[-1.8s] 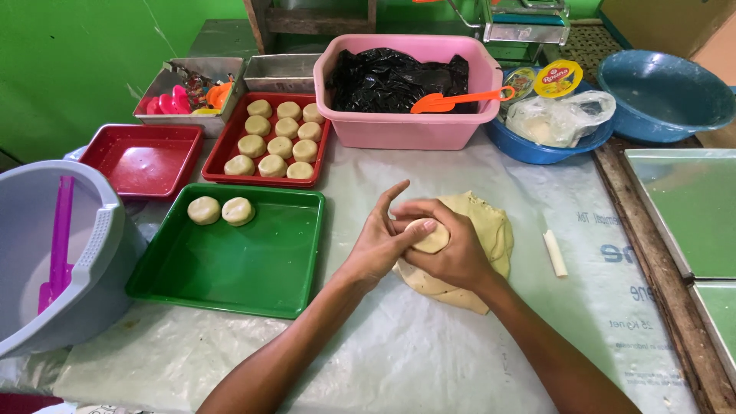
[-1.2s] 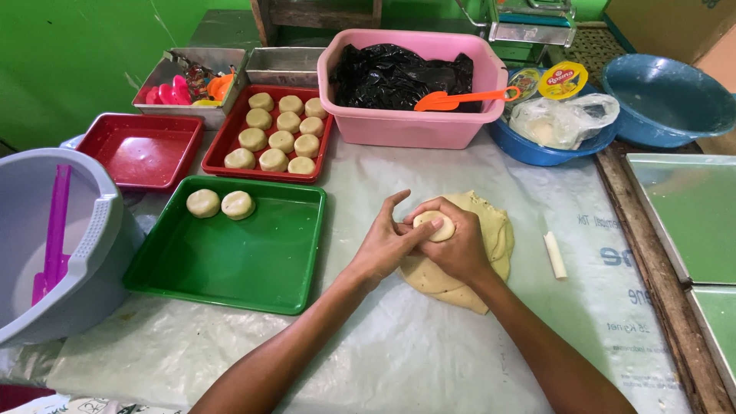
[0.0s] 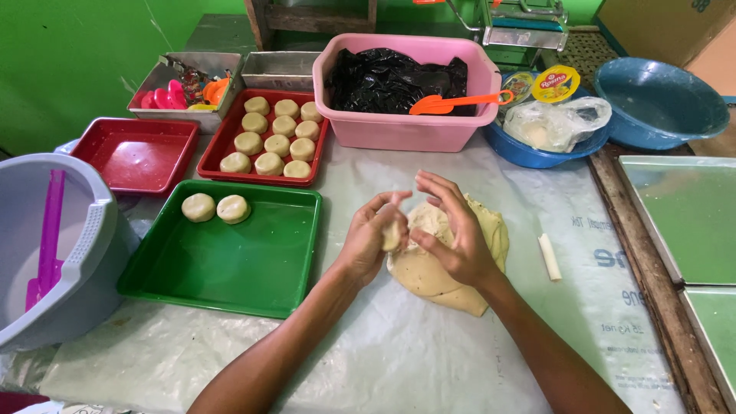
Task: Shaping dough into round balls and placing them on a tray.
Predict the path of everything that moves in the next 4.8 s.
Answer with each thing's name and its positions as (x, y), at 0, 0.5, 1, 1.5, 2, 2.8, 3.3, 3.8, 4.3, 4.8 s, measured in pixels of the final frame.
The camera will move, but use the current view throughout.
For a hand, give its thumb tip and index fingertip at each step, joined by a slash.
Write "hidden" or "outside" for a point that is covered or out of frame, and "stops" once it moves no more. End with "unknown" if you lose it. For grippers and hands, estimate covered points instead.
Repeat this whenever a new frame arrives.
small round dough piece: (392, 235) (386, 237) (391, 228) (392, 238) (399, 230) hidden hidden (394, 235) (414, 236) (433, 236)
left hand: (395, 200)/(402, 198) (377, 186)/(376, 236) (370, 184)/(398, 211) (347, 176)/(404, 174) (362, 202)/(394, 155) (426, 250)/(412, 162) (416, 217)/(386, 149) (381, 200)/(368, 134) (447, 289)/(432, 181) (452, 282)/(413, 169)
right hand: (406, 236)/(414, 179) (390, 243)/(392, 210) (385, 244)/(389, 213) (385, 244)/(379, 209) (409, 172)/(401, 132) (454, 192)/(417, 196) (419, 232)/(409, 173) (417, 220)/(396, 238) (444, 205)/(414, 171) (475, 193)/(421, 161)

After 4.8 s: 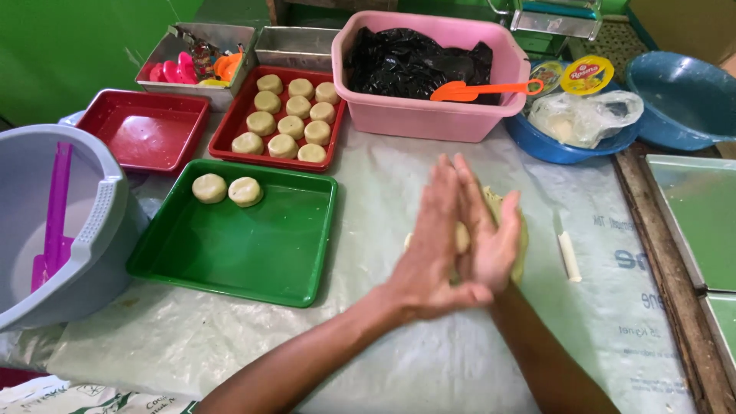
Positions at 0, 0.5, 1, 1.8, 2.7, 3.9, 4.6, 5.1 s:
small round dough piece: (460, 238) (422, 239) (409, 236) hidden (426, 245) (454, 247) (388, 242) (433, 206)
left hand: (482, 288)/(444, 166) (406, 223)/(386, 146) (398, 209)/(380, 145) (427, 227)/(385, 146) (406, 212)/(390, 151) (459, 260)/(449, 187) (330, 167)/(369, 157) (446, 208)/(446, 209)
right hand: (506, 196)/(448, 159) (460, 239)/(417, 180) (420, 241)/(405, 196) (437, 238)/(415, 189) (447, 235)/(417, 189) (480, 230)/(456, 167) (391, 270)/(380, 215) (421, 218)/(444, 188)

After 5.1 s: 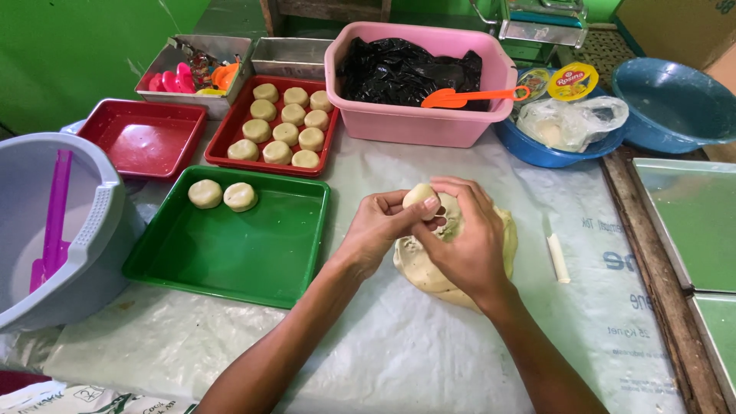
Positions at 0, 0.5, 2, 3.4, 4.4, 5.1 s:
small round dough piece: (421, 201) (413, 216) (425, 229) (427, 229) (417, 222) (429, 232)
left hand: (434, 203)/(434, 205) (432, 219)/(429, 214) (440, 243)/(426, 209) (438, 240)/(412, 182) (430, 233)/(404, 176) (429, 228)/(409, 180)
right hand: (409, 214)/(430, 183) (412, 226)/(406, 194) (402, 239)/(407, 216) (403, 245)/(405, 218) (404, 242)/(402, 208) (400, 249)/(402, 217)

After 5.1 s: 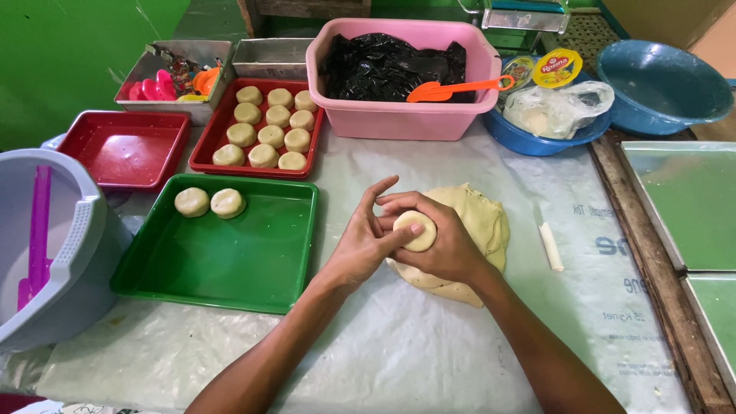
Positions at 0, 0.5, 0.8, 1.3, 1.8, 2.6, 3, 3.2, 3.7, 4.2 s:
small round dough piece: (415, 231) (422, 225) (416, 224) (417, 230) (408, 215) (404, 215) (410, 228) (419, 226) stops
left hand: (415, 227)/(393, 180) (425, 241)/(397, 181) (416, 234)/(392, 176) (391, 209)/(393, 184) (388, 204)/(394, 188) (413, 219)/(398, 192) (427, 240)/(395, 181) (429, 243)/(398, 184) (424, 236)/(396, 184) (417, 230)/(394, 182)
right hand: (386, 249)/(387, 217) (388, 242)/(396, 217) (387, 242)/(391, 213) (384, 243)/(391, 217) (383, 237)/(393, 189) (389, 232)/(396, 198) (389, 234)/(390, 214) (395, 228)/(402, 212) (390, 233)/(395, 215) (386, 245)/(394, 217)

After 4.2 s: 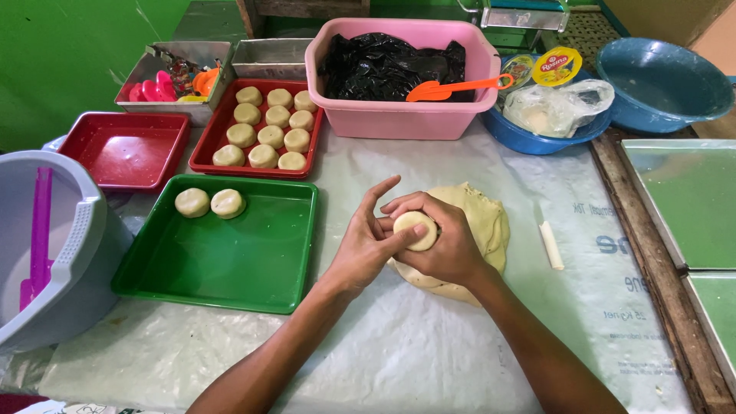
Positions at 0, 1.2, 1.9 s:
left hand: (417, 231)/(393, 183) (414, 228)/(392, 189) (427, 247)/(387, 182)

